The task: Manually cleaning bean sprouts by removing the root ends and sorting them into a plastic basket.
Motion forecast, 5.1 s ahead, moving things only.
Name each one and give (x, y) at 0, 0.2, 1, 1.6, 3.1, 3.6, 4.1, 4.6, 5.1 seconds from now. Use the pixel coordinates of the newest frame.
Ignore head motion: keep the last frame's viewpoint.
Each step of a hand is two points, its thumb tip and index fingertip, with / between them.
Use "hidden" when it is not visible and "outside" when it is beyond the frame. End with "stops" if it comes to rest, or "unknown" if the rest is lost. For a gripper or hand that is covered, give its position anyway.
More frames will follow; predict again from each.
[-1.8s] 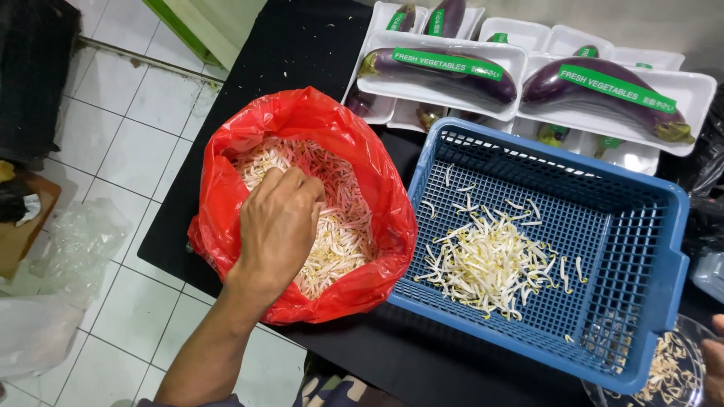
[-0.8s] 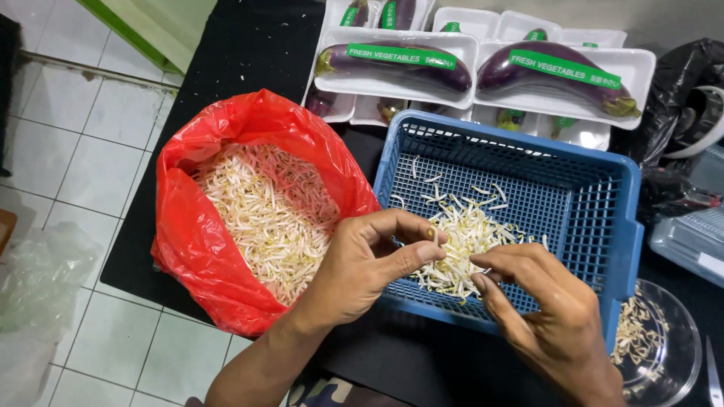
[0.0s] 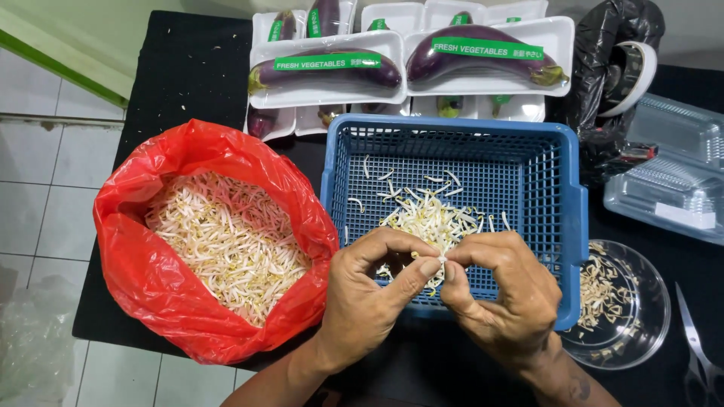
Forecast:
bean sprout: hidden hidden hidden hidden hidden hidden hidden (320, 240) (395, 265)
left hand: (440, 263)/(437, 254) (443, 264)/(444, 255) (237, 227)/(253, 222) (251, 223)/(252, 214) (388, 236)/(392, 237) (242, 202)/(240, 202) (243, 212)/(237, 214) (318, 252)/(319, 254) (392, 271)/(386, 270)

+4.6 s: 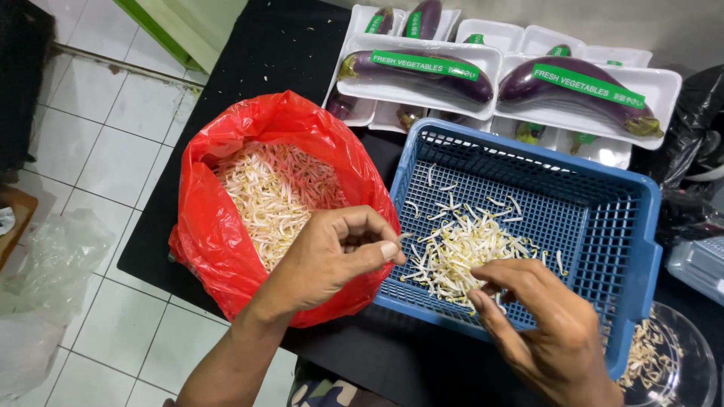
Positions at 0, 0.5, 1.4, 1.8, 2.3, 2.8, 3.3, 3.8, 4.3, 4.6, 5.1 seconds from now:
bean sprout: (402, 237) (469, 280) hidden hidden hidden hidden hidden hidden hidden hidden hidden
bean sprout: hidden hidden hidden hidden (316, 202) (329, 194) (475, 260) (453, 227) (464, 243) (488, 260) hidden
left hand: (398, 249)/(397, 252) (465, 285)/(458, 283) (312, 209)/(324, 192) (298, 203)/(307, 212) (310, 202)/(312, 200) (327, 202)/(331, 197) (470, 259)/(472, 257) (453, 237)/(454, 228) (465, 249)/(486, 244) (482, 262)/(502, 237) (485, 270)/(531, 242)
right hand: (472, 298)/(476, 274) (471, 284)/(481, 282) (681, 361)/(688, 342) (660, 322)/(675, 297) (567, 305)/(575, 271) (504, 309)/(500, 279) (464, 281)/(482, 264) (484, 276)/(494, 263) (509, 270)/(518, 255) (540, 266)/(543, 271) (641, 339)/(641, 336)

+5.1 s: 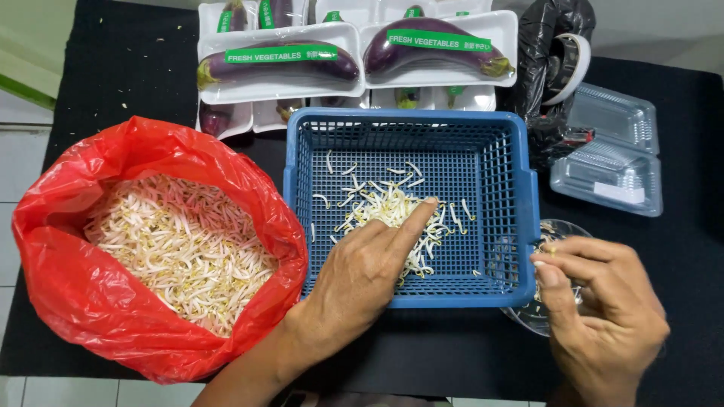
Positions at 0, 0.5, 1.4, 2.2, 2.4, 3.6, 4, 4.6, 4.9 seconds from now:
small bunch of bean sprouts: hidden hidden hidden hidden hidden hidden hidden (212, 245) (190, 233)
left hand: (398, 242)/(427, 203) (447, 275)/(447, 235) (449, 270)/(445, 263) (408, 225)/(398, 239) (373, 232)/(381, 247) (163, 285)/(164, 252) (285, 260)/(253, 242) (210, 244)/(208, 247) (168, 232)/(193, 207)
right hand: (536, 262)/(536, 259) (551, 281)/(544, 268) (454, 269)/(460, 255) (579, 270)/(588, 271) (557, 275)/(574, 256) (286, 319)/(280, 311) (305, 311)/(298, 303) (294, 317)/(287, 305) (309, 310)/(295, 300)

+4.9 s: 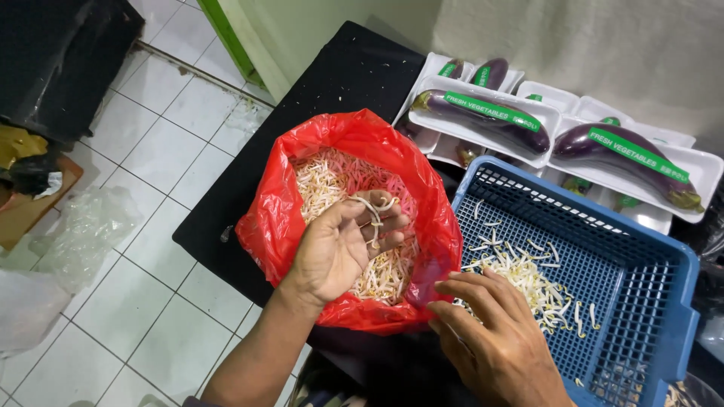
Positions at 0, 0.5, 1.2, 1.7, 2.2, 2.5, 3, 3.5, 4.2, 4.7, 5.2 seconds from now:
small bunch of bean sprouts: (374, 213) (514, 265) (563, 284) hidden hidden hidden hidden (570, 311) (536, 309) (531, 304) hidden
bean sprout: hidden hidden hidden hidden (592, 273) (588, 278) (568, 284) hidden hidden hidden hidden
bean sprout: hidden hidden hidden hidden hidden hidden hidden hidden hidden (550, 289) (573, 298)
left hand: (363, 204)/(386, 196) (509, 252)/(530, 256) (562, 270)/(586, 277) (577, 327)/(601, 327) (548, 274)/(530, 285) (543, 275)/(567, 268) (587, 293)/(584, 293) (609, 326)/(588, 340) (549, 257)/(585, 281) (528, 248)/(584, 272) (572, 310)/(572, 304)
right hand: (434, 320)/(430, 305) (564, 293)/(576, 271) (590, 282)/(609, 264) (572, 289)/(575, 275) (611, 293)/(627, 282) (610, 297)/(624, 282) (580, 294)/(593, 293) (630, 363)/(630, 363) (647, 405)/(654, 384) (552, 304)/(555, 300) (574, 320)/(576, 313)

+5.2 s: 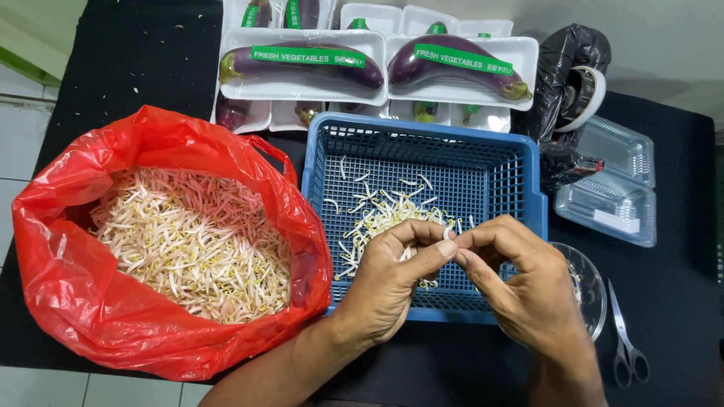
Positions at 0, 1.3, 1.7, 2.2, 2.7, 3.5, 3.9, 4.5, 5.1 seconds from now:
small bunch of bean sprouts: hidden (424, 263) (419, 265) (420, 273) hidden hidden (420, 278) (415, 286) hidden
left hand: (450, 246)/(449, 239) (395, 208)/(453, 200) (393, 210)/(450, 201) (427, 234)/(452, 236) (466, 264)/(466, 261) (445, 235)/(464, 259) (389, 205)/(461, 220) (408, 227)/(460, 239) (443, 254)/(455, 260)
right hand: (453, 256)/(454, 247) (453, 285)/(456, 268) (430, 272)/(429, 249) (456, 260)/(456, 242) (470, 264)/(478, 253) (527, 275)/(518, 277) (574, 310)/(581, 293) (429, 290)/(428, 275) (452, 266)/(456, 250)

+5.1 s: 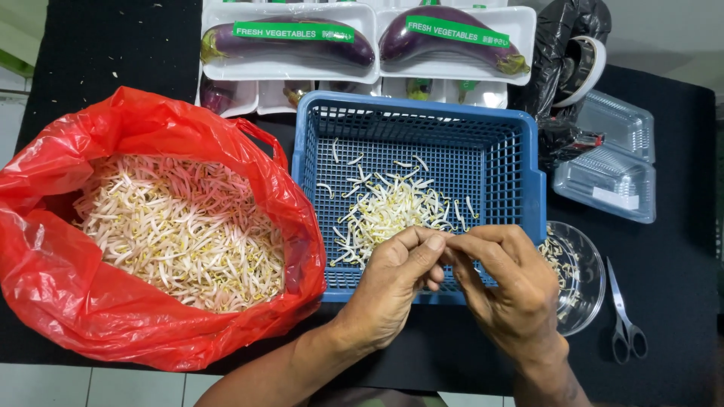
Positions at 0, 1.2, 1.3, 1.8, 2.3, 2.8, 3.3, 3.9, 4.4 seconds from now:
bean sprout: hidden hidden hidden hidden hidden (457, 241) (472, 261) hidden hidden
left hand: (440, 239)/(452, 246) (465, 245)/(465, 252) (463, 244)/(463, 252) (395, 197)/(451, 203) (398, 204)/(454, 199) (453, 242)/(455, 223) (461, 261)/(462, 257) (466, 283)/(458, 281) (357, 249)/(357, 241)
right hand: (448, 251)/(452, 235) (477, 245)/(480, 251) (477, 246)/(478, 249) (584, 288)/(582, 284) (439, 252)/(441, 237) (469, 235)/(461, 240) (477, 266)/(489, 242) (492, 279)/(493, 286) (574, 265)/(582, 261)

